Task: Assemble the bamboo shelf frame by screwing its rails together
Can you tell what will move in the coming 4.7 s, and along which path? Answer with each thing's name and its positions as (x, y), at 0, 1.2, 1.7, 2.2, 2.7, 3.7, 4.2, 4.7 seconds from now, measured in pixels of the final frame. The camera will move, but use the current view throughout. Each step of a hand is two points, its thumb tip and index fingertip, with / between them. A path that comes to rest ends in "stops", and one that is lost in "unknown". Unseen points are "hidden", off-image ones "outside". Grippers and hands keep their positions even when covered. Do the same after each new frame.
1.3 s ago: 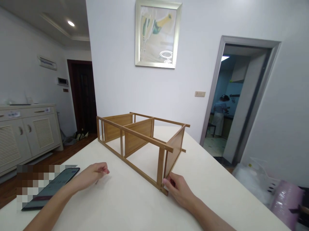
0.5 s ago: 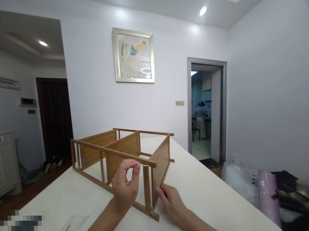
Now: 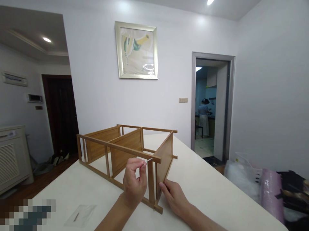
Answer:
small silver hex key: (148, 160) (147, 161) (148, 160) (149, 161) (150, 160) (149, 165) (148, 166) (146, 167)
left hand: (143, 164)/(142, 164) (143, 167)/(144, 167) (144, 166)/(145, 167) (146, 167)/(148, 168) (147, 168)/(151, 165) (142, 171)/(146, 165) (143, 173)/(147, 166) (143, 177)/(148, 172)
right hand: (160, 181)/(166, 192) (159, 181)/(165, 192) (159, 181)/(166, 192) (159, 181)/(165, 192) (165, 163)/(164, 158) (152, 167)/(155, 153) stops

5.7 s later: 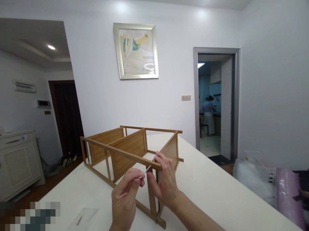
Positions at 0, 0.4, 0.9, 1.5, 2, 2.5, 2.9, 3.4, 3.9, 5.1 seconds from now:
left hand: (137, 179)/(142, 175) (134, 177)/(145, 175) (139, 176)/(140, 172) (141, 182)/(146, 175) (143, 183)/(146, 178) (142, 184)/(138, 176) (141, 183)/(140, 175) (136, 175)/(144, 170) (136, 172)/(145, 175) (147, 178)/(146, 169)
right hand: (152, 172)/(155, 156) (152, 172)/(155, 157) (152, 172)/(155, 157) (152, 172)/(156, 157) (153, 174)/(157, 162) stops

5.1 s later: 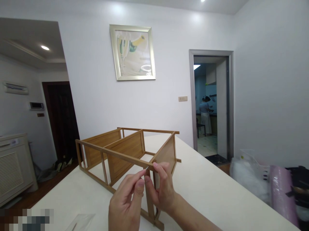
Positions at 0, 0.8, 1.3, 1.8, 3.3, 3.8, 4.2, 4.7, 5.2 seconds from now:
left hand: (144, 180)/(143, 171) (142, 182)/(139, 176) (139, 183)/(139, 179) (138, 184)/(137, 179) (139, 174)/(144, 184) (138, 184)/(147, 174) (142, 179)/(140, 171) (143, 178)/(138, 179) (142, 182)/(138, 180)

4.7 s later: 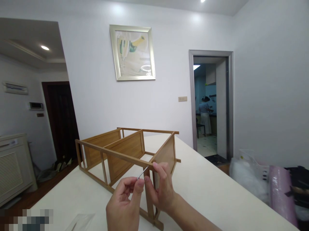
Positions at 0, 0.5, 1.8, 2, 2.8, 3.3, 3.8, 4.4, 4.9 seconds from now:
small silver hex key: (142, 173) (143, 174) (143, 174) (143, 173) (144, 172) (141, 176) (138, 190) (140, 213) (144, 207)
left hand: (143, 178)/(138, 179) (142, 182)/(138, 180) (142, 183)/(138, 177) (143, 183)/(139, 173) (139, 183)/(139, 177) (133, 188)/(133, 183) (135, 196)/(136, 195) (136, 210)/(142, 214) (140, 210)/(146, 209)
right hand: (151, 178)/(154, 163) (151, 178)/(154, 164) (150, 177)/(155, 163) (150, 178)/(154, 164) (151, 177)/(155, 163) (151, 178)/(155, 164) (156, 184)/(160, 167) (150, 197)/(158, 204) (153, 194)/(161, 204)

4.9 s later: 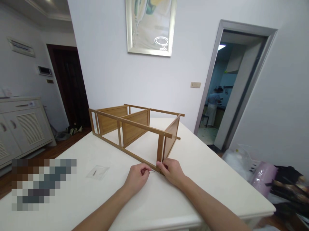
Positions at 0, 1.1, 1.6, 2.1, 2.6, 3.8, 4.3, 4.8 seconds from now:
small silver hex key: (150, 170) (156, 175) (156, 176) stops
left hand: (147, 171)/(152, 172) (154, 178)/(155, 179) (153, 179)/(156, 181) (153, 181)/(156, 183) (152, 181)/(156, 184) (152, 179)/(156, 183) (153, 177)/(157, 180) (153, 182)/(157, 185)
right hand: (159, 162)/(164, 171) (166, 174)/(165, 176) stops

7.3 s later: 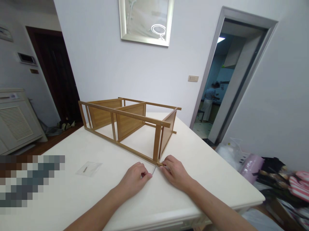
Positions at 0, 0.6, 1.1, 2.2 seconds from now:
left hand: (150, 172)/(147, 180) (151, 173)/(151, 176) (151, 174)/(157, 173) (149, 177)/(153, 174)

